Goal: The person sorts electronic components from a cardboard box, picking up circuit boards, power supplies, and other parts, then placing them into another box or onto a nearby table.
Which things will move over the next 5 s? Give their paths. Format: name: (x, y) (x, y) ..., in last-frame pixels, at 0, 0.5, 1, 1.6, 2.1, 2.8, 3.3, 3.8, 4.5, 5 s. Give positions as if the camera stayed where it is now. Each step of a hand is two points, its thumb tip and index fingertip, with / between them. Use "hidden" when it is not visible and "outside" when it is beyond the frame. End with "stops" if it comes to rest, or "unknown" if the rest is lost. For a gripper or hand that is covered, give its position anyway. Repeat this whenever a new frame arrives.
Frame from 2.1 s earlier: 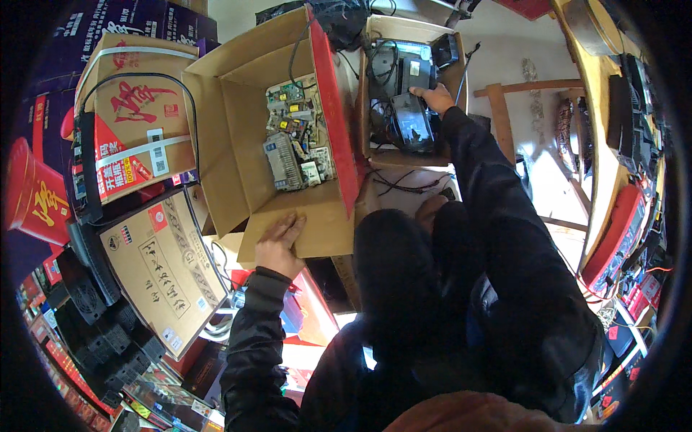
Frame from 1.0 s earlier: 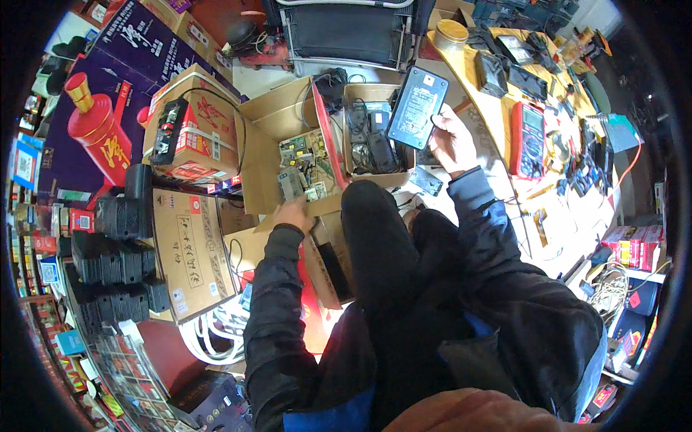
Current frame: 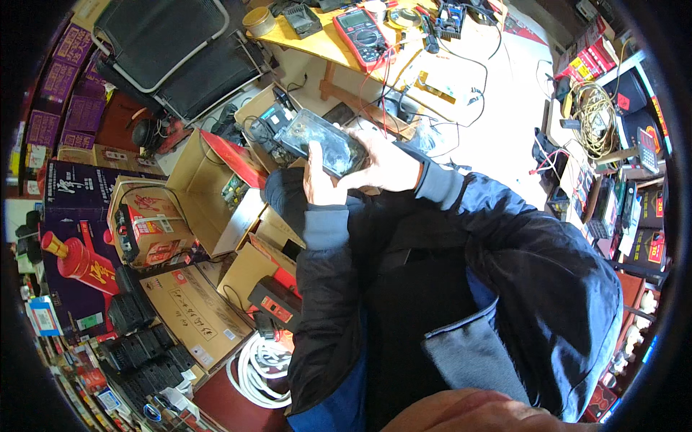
black charger casing half with printed label: (322, 144) (329, 145) (329, 138) (332, 144) (303, 134) (300, 147) stops
shallow black plastic casing half: hidden hidden hidden hidden hidden (259, 131) (259, 131) (259, 131) (266, 135) (243, 106)
deep black casing with white sticker: (276, 124) (276, 124) (276, 124) (276, 124) (276, 124) (276, 124) (275, 142) (279, 154) stops
left hand: (307, 145)/(325, 130) (300, 157)/(311, 140) (298, 158)/(306, 139) (280, 174)/(281, 164) (259, 215)/(252, 211) (265, 231)/(260, 219) stops
right hand: (344, 186)/(344, 134) (354, 179)/(353, 128) (359, 152)/(353, 120) (355, 121)/(339, 137) (301, 124)/(302, 135) (292, 126)/(299, 117) (285, 142)/(290, 135) (291, 152)/(288, 147) (277, 135)/(280, 128) (270, 106)/(263, 98)

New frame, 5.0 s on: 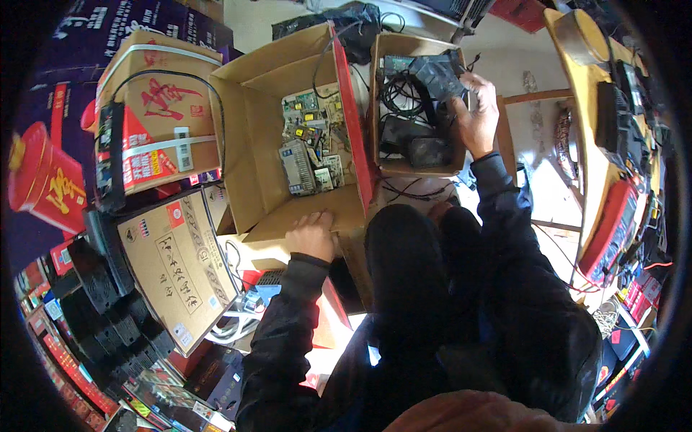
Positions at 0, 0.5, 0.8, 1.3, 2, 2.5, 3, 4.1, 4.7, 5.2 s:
shallow black plastic casing half: (441, 77) (526, 171) (522, 188) (464, 153) (410, 121) (410, 121) (410, 121) hidden hidden hidden
smooth black plastic casing lid: (449, 65) (449, 65) (449, 65) (449, 65) (449, 63) (451, 54) (519, 134) (575, 310) (641, 272) (637, 245)
large red-sided cardboard box of circuit boards: (294, 135) (294, 136) (295, 160) (297, 130) (293, 135) (295, 130) (296, 141) (301, 160) stops
left hand: (329, 229)/(329, 216) (337, 219)/(335, 198) (350, 227)/(335, 201) (322, 222)/(323, 205) (317, 244)/(326, 217) (318, 235)/(327, 212) (341, 223)/(338, 199) (547, 325)/(556, 312) (490, 311)/(502, 291) (450, 278)/(465, 261)
right hand: (457, 97)/(463, 84) (511, 181)/(533, 167) (524, 185)/(532, 180) (474, 150)/(472, 152) (451, 77)/(453, 74) (473, 81)/(477, 80) (538, 185)/(507, 162) (532, 352)/(592, 325) (639, 277)/(634, 270) (640, 260)/(638, 255)

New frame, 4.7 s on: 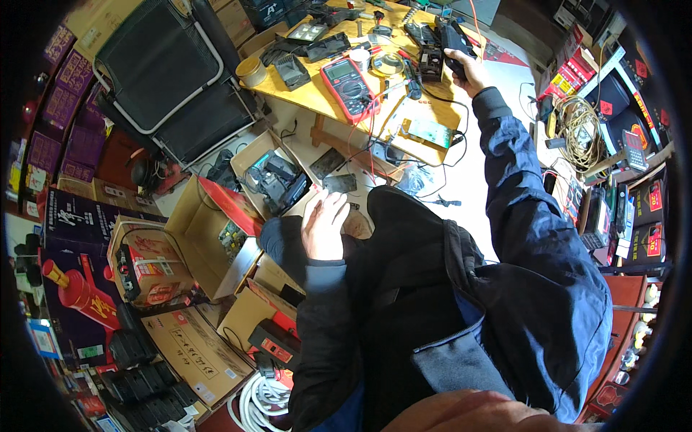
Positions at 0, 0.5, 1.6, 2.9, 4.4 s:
smooth black plastic casing lid: (454, 49) (439, 53) (473, 37) (325, 149) (316, 194)
left hand: (325, 206)/(326, 191) (308, 222)/(316, 209) (314, 223)/(318, 215) (311, 141)/(306, 132) (297, 191)/(309, 188)
right hand: (449, 52)/(448, 58) (449, 50)/(447, 52) (482, 51)/(456, 40) (370, 121)/(326, 140) (345, 174)/(327, 191)

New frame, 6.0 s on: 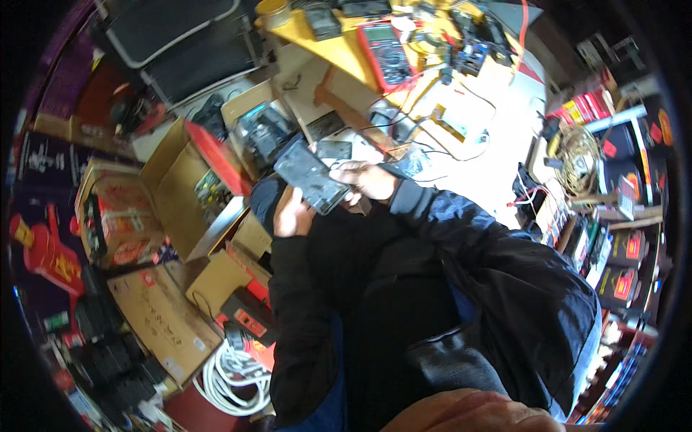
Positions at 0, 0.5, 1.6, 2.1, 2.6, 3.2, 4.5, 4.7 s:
smooth black plastic casing lid: (310, 176) (294, 180) (283, 169) (255, 140) (276, 154) stops
deep black casing with white sticker: hidden hidden (267, 102) (288, 82) (335, 104) (364, 98) (471, 49) (471, 50)
left hand: (297, 187)/(304, 171) (283, 198)/(297, 174) (271, 187)/(286, 169) (250, 156)/(255, 144) (286, 172)/(285, 155) (352, 133)/(355, 125) (286, 180)/(294, 162) (283, 178)/(293, 159)
right hand: (334, 175)/(331, 181) (317, 176)/(320, 183) (286, 99)/(281, 96) (315, 72)/(305, 67) (358, 76)/(343, 73) (410, 115)/(402, 104) (460, 29)/(490, 28) (453, 31)/(484, 30)

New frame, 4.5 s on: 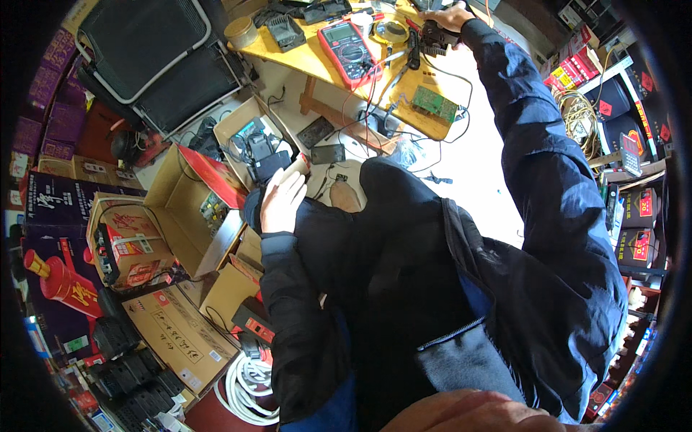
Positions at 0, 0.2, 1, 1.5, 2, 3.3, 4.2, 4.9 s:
deep black casing with white sticker: (437, 30) (438, 31) (439, 30) outside (273, 134) (312, 128) (299, 154) (305, 171)
left hand: (276, 187)/(282, 170) (274, 186)/(281, 167) (274, 188)/(280, 167) (274, 188)/(280, 166) (259, 186)/(279, 165) (261, 185)/(274, 163) (250, 188)/(273, 169) (270, 182)/(283, 170)
right hand: (420, 12)/(451, 5) (413, 16)/(446, 8) (412, 19)/(434, 12) outside (282, 164)/(259, 110) (319, 115)/(291, 137) (315, 133)/(298, 147) (304, 170)/(289, 124)

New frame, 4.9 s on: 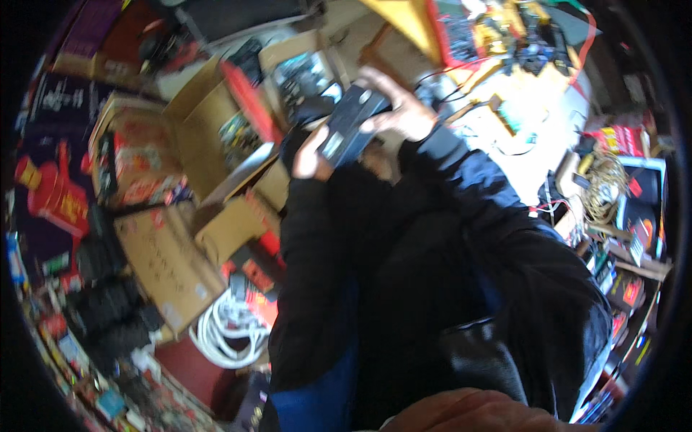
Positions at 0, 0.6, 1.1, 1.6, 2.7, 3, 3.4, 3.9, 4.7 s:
deep black casing with white sticker: (353, 124) (362, 101) (388, 70) (374, 80) (296, 77) stops
left hand: (320, 126)/(336, 117) (352, 127)/(342, 108) (381, 107)/(370, 74) (383, 121)/(375, 94) (304, 141)/(308, 129) (302, 139)/(310, 126) (304, 143)/(313, 130) (303, 144)/(314, 131) (297, 125)/(309, 107)
right hand: (368, 128)/(364, 74) (379, 90)/(381, 72) (412, 82)/(404, 64) (397, 97)/(398, 72) (365, 154)/(366, 153) (390, 173)/(390, 169) (401, 182)/(398, 176) (398, 183)/(394, 175) (384, 147)/(390, 142)

